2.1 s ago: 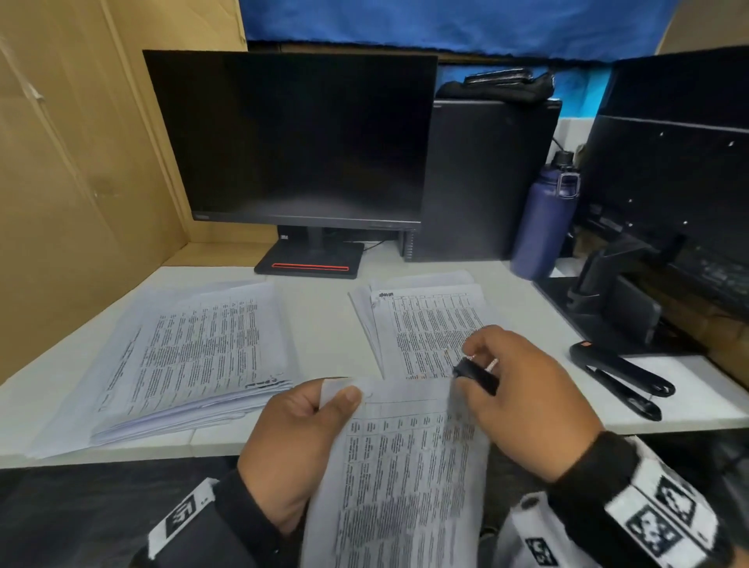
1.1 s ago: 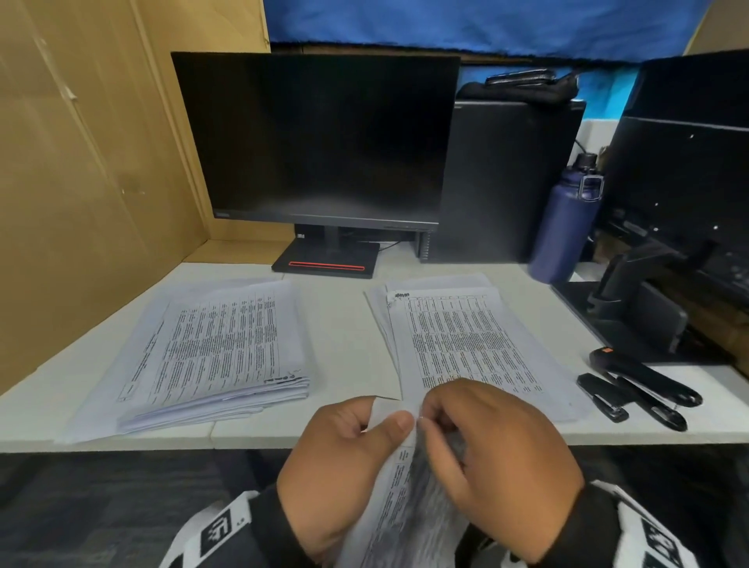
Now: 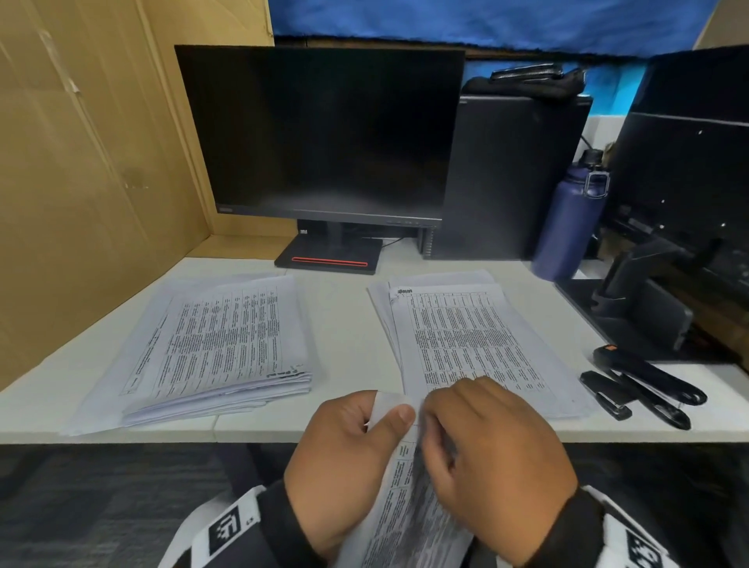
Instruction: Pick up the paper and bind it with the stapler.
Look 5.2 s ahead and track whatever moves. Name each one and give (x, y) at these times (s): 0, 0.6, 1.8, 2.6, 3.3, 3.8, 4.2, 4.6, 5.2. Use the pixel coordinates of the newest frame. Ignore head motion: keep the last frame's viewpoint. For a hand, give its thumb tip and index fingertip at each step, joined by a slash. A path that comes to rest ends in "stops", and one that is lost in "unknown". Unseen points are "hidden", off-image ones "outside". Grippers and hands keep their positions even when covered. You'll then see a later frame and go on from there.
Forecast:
printed sheets marked Task List: (407, 492) (410, 486) (410, 463) (411, 453) (354, 402) (353, 391) (406, 400) (475, 267) (444, 301)
left hand: (413, 405)/(420, 416) (421, 396)/(433, 400) (413, 383)/(430, 396) (416, 399)/(437, 388) (298, 301)/(317, 315) (299, 292)/(315, 300) (313, 284)/(329, 290) (372, 305)/(394, 280) (378, 327)/(383, 302)
right hand: (433, 422)/(441, 436) (436, 407)/(440, 419) (429, 401)/(439, 408) (431, 415)/(431, 403) (428, 490)/(420, 493) (420, 475)/(426, 475) (470, 364)/(460, 343) (550, 282)/(537, 260) (515, 326)/(523, 302)

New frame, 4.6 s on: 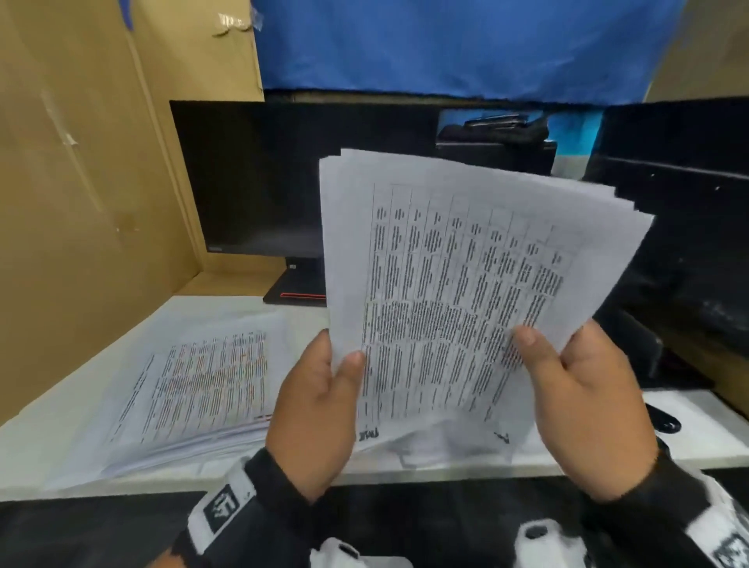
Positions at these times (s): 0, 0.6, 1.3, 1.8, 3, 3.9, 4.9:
black stapler with orange mark: (662, 419) (662, 419) (662, 419) (662, 419) (662, 419) (626, 337) (611, 341)
printed sheets marked Task List: (451, 310) (426, 341) (441, 327) (469, 307) (430, 334) (448, 434) (478, 470)
left hand: (356, 348)/(377, 323) (364, 367)/(368, 341) (353, 324)/(365, 335) (376, 314)/(286, 199) (367, 357)/(375, 354) (366, 420)/(355, 447) (412, 450)/(418, 472)
right hand: (519, 325)/(506, 305) (494, 363)/(499, 340) (526, 344)/(587, 285) (555, 322)/(547, 323) (487, 373)/(473, 354) (605, 326)/(596, 311) (566, 310)/(563, 328)

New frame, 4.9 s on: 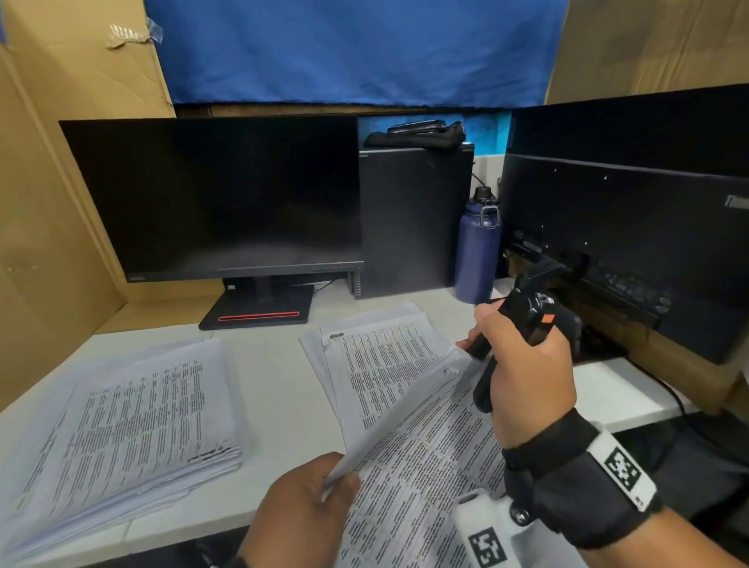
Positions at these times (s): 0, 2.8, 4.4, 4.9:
small black staple remover: hidden (503, 339) (495, 350) (401, 411)
printed sheets marked Task List: (421, 474) (342, 372) stops
printed sheets with handwritten corner note: (135, 430) (237, 365) (312, 425) (329, 482)
left hand: (357, 466)/(364, 487) (128, 381)/(139, 379) (185, 343)/(216, 327) (306, 399)/(311, 387)
right hand: (482, 306)/(481, 324) (491, 340)/(485, 326) (453, 323)/(453, 317) (333, 452)/(361, 358)

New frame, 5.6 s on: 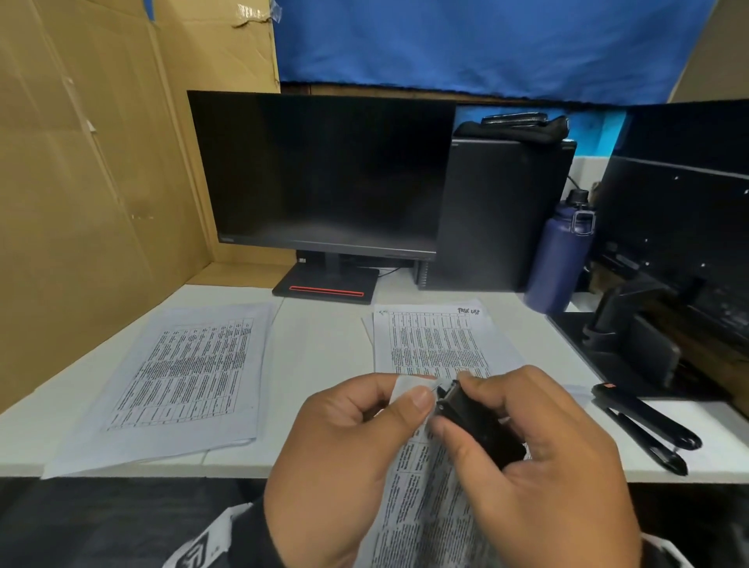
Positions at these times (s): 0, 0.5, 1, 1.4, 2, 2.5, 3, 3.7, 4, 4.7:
small black staple remover: (477, 422) (474, 423) (468, 425) (465, 414) (463, 419) (458, 409) (449, 417) (583, 411) (592, 427) (592, 427)
printed sheets with handwritten corner note: (427, 498) (433, 506) (432, 504) (433, 505) (427, 508) (434, 502) (417, 503) (383, 471) (390, 492) (383, 507)
left hand: (428, 402)/(438, 388) (445, 407)/(438, 395) (444, 405)/(441, 395) (440, 402)/(436, 394) (434, 396)/(428, 413) (418, 403)/(436, 406) (388, 383)/(409, 398) (326, 351)/(341, 361) (367, 380)/(382, 395) (402, 395)/(413, 408)
right hand: (434, 435)/(459, 398) (428, 432)/(456, 394) (435, 427)/(445, 408) (418, 428)/(446, 405) (421, 422)/(442, 400) (440, 404)/(444, 397) (421, 424)/(433, 409) (568, 411)/(585, 415) (451, 406)/(455, 400) (421, 431)/(421, 429)

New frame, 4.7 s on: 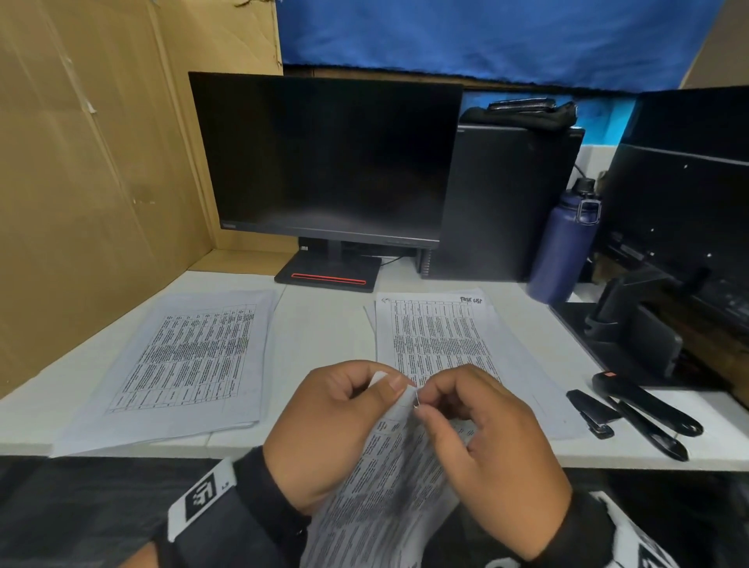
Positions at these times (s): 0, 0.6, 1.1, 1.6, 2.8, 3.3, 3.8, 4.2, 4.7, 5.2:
printed sheets with handwritten corner note: (386, 486) (384, 487) (392, 492) (394, 494) (321, 431) (346, 416) (372, 408) (432, 351) (435, 329) (435, 286)
left hand: (406, 378)/(416, 391) (404, 380)/(425, 387) (416, 383)/(427, 397) (412, 386)/(422, 398) (315, 306)/(325, 322) (307, 283)/(318, 299) (260, 250)/(284, 262) (340, 338)/(366, 317) (362, 303)/(368, 283) (366, 283)/(378, 267)
right hand: (424, 414)/(424, 412) (418, 414)/(427, 402) (437, 400)/(443, 412) (441, 410)/(439, 417) (428, 534)/(420, 535) (414, 493)/(429, 482) (452, 399)/(445, 375) (505, 361)/(493, 336) (487, 337)/(510, 305) (487, 310)/(496, 293)

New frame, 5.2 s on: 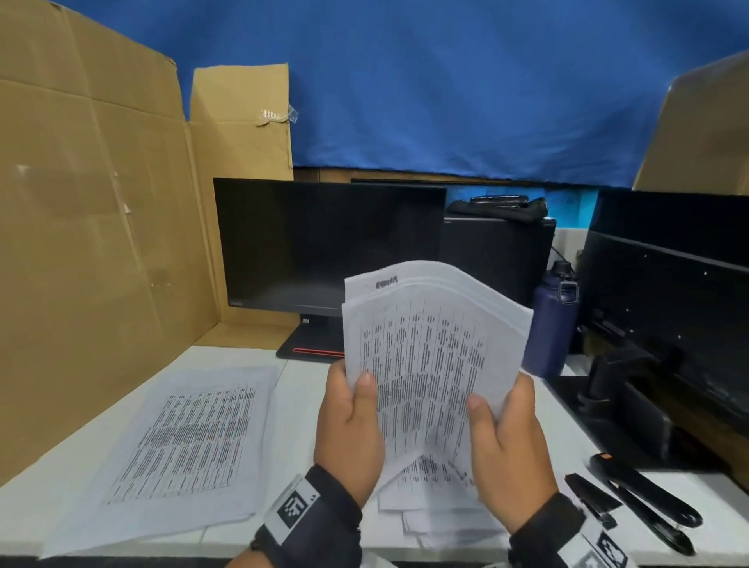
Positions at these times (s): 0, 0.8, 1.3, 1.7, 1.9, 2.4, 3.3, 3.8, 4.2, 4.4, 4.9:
black stapler with orange mark: (645, 499) (645, 499) (645, 499) (645, 499) (645, 499) (645, 499) (608, 471) (634, 426) (586, 441) (578, 444) (565, 447)
printed sheets with handwritten corner note: (427, 375) (410, 404) (417, 381) (428, 441) (451, 411) (432, 401) (381, 456) (442, 515) (467, 530) (467, 535) (467, 547)
left hand: (364, 372)/(374, 357) (362, 444)/(367, 423) (335, 382)/(347, 392) (381, 411)/(402, 396) (349, 382)/(300, 293) (356, 413)/(360, 385) (315, 452)/(322, 459) (365, 489)/(356, 513) (394, 502)/(386, 528) (398, 503)/(389, 530) (408, 519)/(406, 538)
right hand: (475, 398)/(482, 382) (480, 423)/(473, 419) (489, 434)/(534, 357) (478, 416)/(461, 408) (512, 360)/(521, 377) (489, 413)/(488, 397) (610, 466)/(623, 447) (594, 401)/(605, 396) (627, 427)/(569, 403) (619, 436)/(572, 406) (594, 439)/(551, 416)

